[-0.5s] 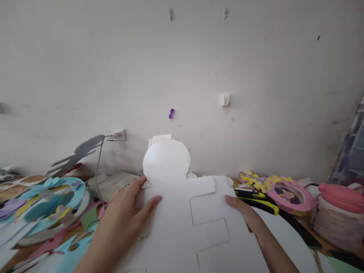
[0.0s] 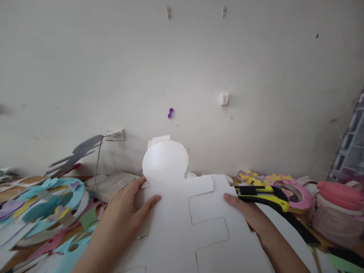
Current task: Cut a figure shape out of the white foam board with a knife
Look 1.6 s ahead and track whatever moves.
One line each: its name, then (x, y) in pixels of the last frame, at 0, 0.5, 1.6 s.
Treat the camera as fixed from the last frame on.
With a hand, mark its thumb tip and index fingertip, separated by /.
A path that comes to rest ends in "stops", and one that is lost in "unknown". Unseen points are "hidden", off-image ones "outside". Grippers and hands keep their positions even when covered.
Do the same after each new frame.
black and yellow utility knife: (262, 197) (300, 223) (302, 237)
right hand: (223, 189)/(219, 184) (269, 214)/(262, 197) (254, 221)/(256, 216)

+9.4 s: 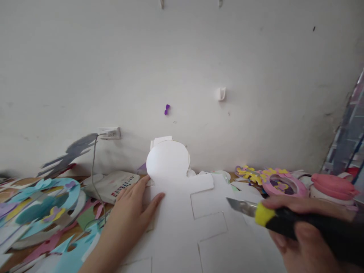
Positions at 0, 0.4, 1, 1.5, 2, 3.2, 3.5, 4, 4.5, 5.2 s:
white foam board with figure outline: (176, 223) (176, 223) (171, 224) (170, 224) (166, 224) (181, 238) (182, 242) (181, 240) (156, 243) (156, 253)
black and yellow utility knife: (313, 227) (254, 199) (248, 206) (243, 212) (238, 210) (221, 209) (224, 208) (225, 207) (215, 206) (202, 204)
left hand: (159, 191)/(152, 179) (159, 190)/(154, 179) (154, 192)/(144, 179) (153, 192)/(141, 179) (147, 194)/(137, 178) outside/(208, 240) outside/(208, 240) (210, 267)/(205, 235) (183, 249)/(182, 230) (186, 250)/(183, 230)
right hand: (275, 204)/(276, 202) (225, 199)/(233, 199) (218, 206)/(227, 208) (209, 213)/(225, 210) (209, 213)/(222, 212) (205, 212)/(212, 213) (209, 211)/(213, 213) (209, 210)/(215, 212) unknown

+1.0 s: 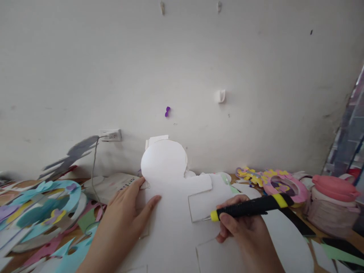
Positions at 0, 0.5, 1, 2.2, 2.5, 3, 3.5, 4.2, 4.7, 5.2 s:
white foam board with figure outline: (172, 226) (171, 226) (167, 226) (182, 240) (183, 245) (181, 243) (157, 246) (157, 256) stops
black and yellow utility knife: (249, 208) (244, 214) (239, 212) (221, 212) (225, 210) (226, 209) (215, 208) (202, 206) (210, 204) hidden
left hand: (155, 194)/(145, 181) (154, 194)/(142, 181) (148, 196)/(138, 180) outside/(209, 243) outside/(209, 242) (211, 270)/(206, 238) (184, 252)/(182, 233) (187, 253)/(184, 232) stops
right hand: (219, 208)/(228, 210) (210, 215)/(225, 212) (209, 215)/(222, 214) (206, 214)/(213, 215) (209, 213)/(214, 215) (210, 212)/(215, 215) unknown

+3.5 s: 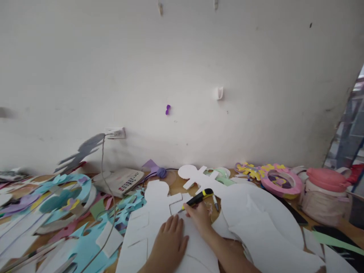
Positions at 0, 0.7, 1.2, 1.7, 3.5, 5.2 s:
white foam board with figure outline: (159, 229) (159, 237) (159, 237) (160, 237) (162, 240) (162, 240)
black and yellow utility knife: (212, 197) (200, 196) (207, 194) hidden (198, 198) hidden
left hand: (183, 234)/(182, 219) (186, 235)/(183, 218) (186, 235)/(184, 218) (186, 235)/(184, 220) (187, 244)/(183, 232) (184, 243)/(183, 233)

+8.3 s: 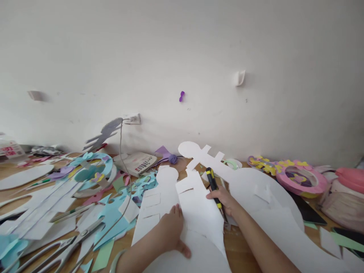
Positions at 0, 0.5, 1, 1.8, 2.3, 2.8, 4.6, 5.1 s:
black and yellow utility knife: (215, 190) (214, 191) (220, 197) (228, 194) (243, 191) (231, 199) (232, 200) (240, 207)
white foam board offcut: (199, 203) (201, 208) (201, 207) (205, 200) (220, 198) (207, 213) (230, 189) (232, 188)
left hand: (184, 260)/(183, 207) (190, 256)/(194, 232) outside/(212, 253) outside/(211, 252) outside/(209, 250) (192, 189)/(197, 198) (160, 169)/(158, 171) unknown
right hand: (207, 196)/(212, 192) (209, 197)/(211, 194) (212, 208)/(213, 203) (218, 206)/(220, 195) (230, 193)/(239, 196) (220, 209)/(228, 205) (236, 207)/(237, 198) (194, 235)/(191, 218)

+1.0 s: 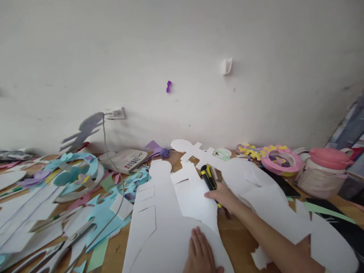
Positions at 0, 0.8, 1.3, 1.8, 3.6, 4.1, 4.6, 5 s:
white foam board with figure outline: (167, 217) (167, 217) (167, 215) (165, 215) (165, 215) (166, 212) (174, 199) (190, 190)
black and yellow utility knife: (212, 184) (219, 181) (233, 176) (222, 186) (223, 186) (231, 192) stops
white foam board offcut: (195, 196) (198, 189) (212, 186) (200, 201) (222, 176) stops
left hand: (217, 265)/(208, 235) (217, 264)/(207, 234) (216, 256)/(205, 232) (185, 180)/(191, 188) (152, 164)/(149, 166) unknown
right hand: (205, 196)/(206, 191) (211, 193)/(213, 183) (221, 180)/(230, 181) (213, 196)/(220, 191) (228, 192)/(228, 184) (190, 222)/(186, 207) (188, 194)/(188, 190) (195, 186)/(189, 180)

